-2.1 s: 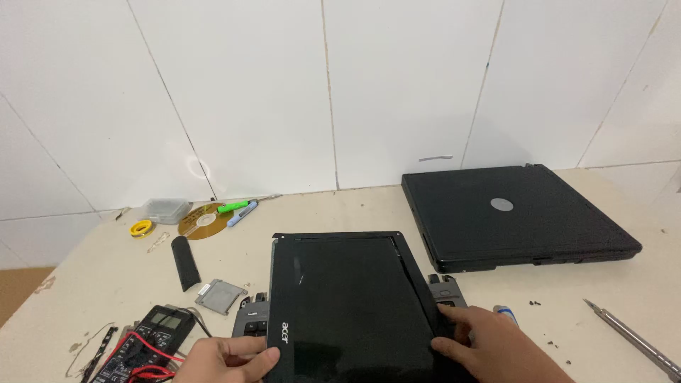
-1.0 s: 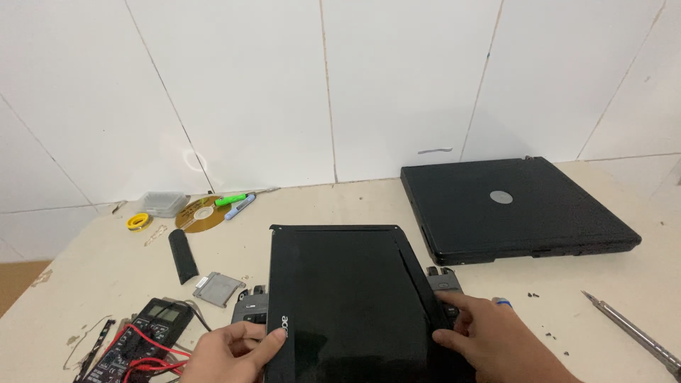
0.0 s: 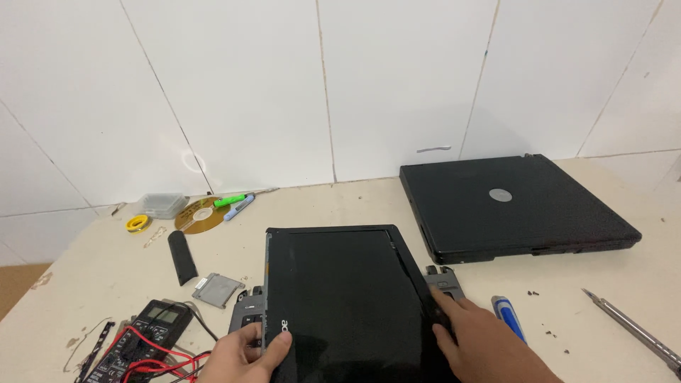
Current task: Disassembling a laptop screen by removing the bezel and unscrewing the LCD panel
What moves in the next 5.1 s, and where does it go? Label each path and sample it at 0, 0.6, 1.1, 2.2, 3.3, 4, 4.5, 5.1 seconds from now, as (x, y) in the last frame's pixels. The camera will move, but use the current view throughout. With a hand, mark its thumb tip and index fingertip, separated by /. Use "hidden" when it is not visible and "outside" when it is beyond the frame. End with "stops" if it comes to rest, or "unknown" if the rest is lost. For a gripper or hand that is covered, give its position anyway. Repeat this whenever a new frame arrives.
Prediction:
left hand: (288, 332)/(287, 342) (279, 328)/(295, 332) (284, 326)/(287, 332) (281, 332)/(290, 345) (303, 322)/(295, 331) (280, 318)/(290, 322) (285, 320)/(288, 322) (280, 322)/(265, 325)
right hand: (434, 328)/(430, 284) (432, 330)/(437, 308) (430, 329)/(437, 311) (440, 331)/(443, 314) (429, 328)/(445, 314) (432, 321)/(424, 295) stops

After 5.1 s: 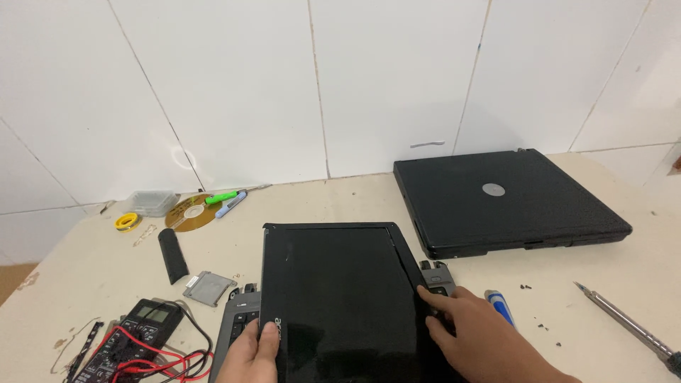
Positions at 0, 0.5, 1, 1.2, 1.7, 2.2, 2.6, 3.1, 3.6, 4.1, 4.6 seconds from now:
black Acer screen bezel: (344, 310) (368, 303) (379, 314) (370, 322) (366, 313) (354, 316) (370, 321) (366, 320) (363, 322) (363, 323) (352, 310)
laptop LCD panel in its lid: (345, 310) (370, 303) (379, 314) (370, 319) (366, 311) (366, 317) (372, 321) (367, 320) (364, 322) (361, 323) (352, 310)
left hand: (272, 319)/(258, 323) (281, 320)/(294, 314) (289, 306)/(297, 315) (286, 313)/(285, 321) (291, 316)/(292, 324) (268, 320)/(262, 308) (289, 325)/(291, 339) (290, 331)/(288, 357) (281, 327)/(274, 335) (283, 326)/(286, 332) (282, 318)/(287, 321)
right hand: (428, 318)/(416, 287) (445, 269)/(448, 293) (456, 266)/(435, 277) (442, 274)/(421, 276) (450, 266)/(443, 295) (445, 282)/(428, 285) (460, 336)/(443, 276) (440, 292)/(420, 294) (438, 284)/(421, 300) (438, 288)/(415, 280) (438, 280)/(415, 285)

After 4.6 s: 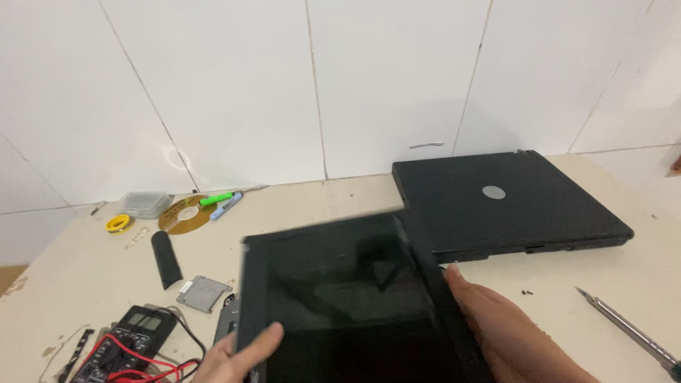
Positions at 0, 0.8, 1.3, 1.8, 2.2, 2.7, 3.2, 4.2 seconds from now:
black Acer screen bezel: (349, 319) (276, 313) (284, 322) (282, 318) (280, 306) (290, 305) (299, 305) (304, 311)
laptop LCD panel in its lid: (349, 319) (276, 313) (284, 322) (282, 318) (282, 306) (292, 305) (303, 305) (307, 313)
left hand: (277, 327)/(282, 330) (207, 339)/(192, 301) (187, 336)/(184, 302) (190, 322)/(188, 314) (172, 317)/(178, 325) (186, 315)/(162, 360) (198, 314)/(191, 352) (216, 334)/(206, 363)
right hand: (439, 289)/(415, 293) (417, 357)/(405, 319) (420, 359)/(383, 366) (431, 355)/(408, 329) (449, 346)/(421, 321) (455, 329)/(422, 311) (459, 307)/(425, 293) (410, 316)/(415, 329)

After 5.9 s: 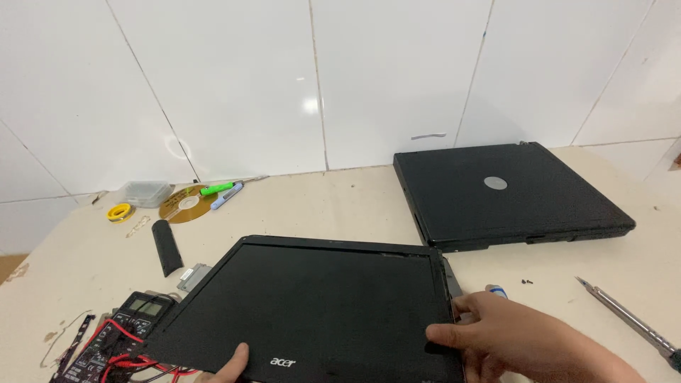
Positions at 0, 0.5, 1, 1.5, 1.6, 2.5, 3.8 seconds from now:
black Acer screen bezel: (321, 306) (322, 302) (339, 254) (394, 360) (400, 350) (339, 268) (323, 303)
right hand: (426, 331)/(447, 344) (439, 316)/(482, 359) (464, 264)/(445, 256) (459, 322)/(437, 318) (467, 307)/(432, 307) (465, 298)/(462, 297) (436, 334)/(475, 367)

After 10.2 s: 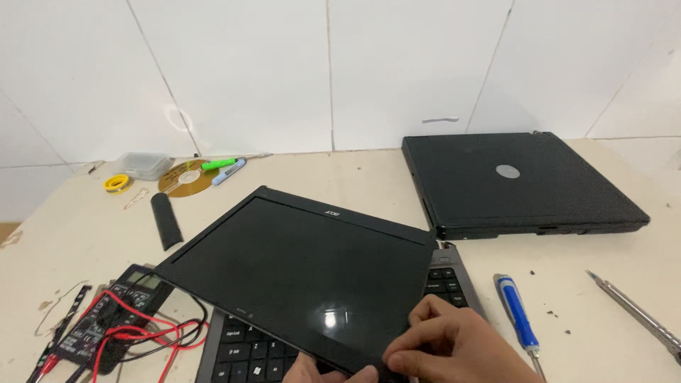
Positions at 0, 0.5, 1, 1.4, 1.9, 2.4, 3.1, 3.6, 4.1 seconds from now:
right hand: (390, 361)/(382, 359) (393, 360)/(389, 358) (400, 356)/(392, 354) (390, 369)/(392, 370) (395, 372)/(385, 368) (395, 379)/(386, 373) (393, 377)/(389, 368) outside/(388, 376) outside

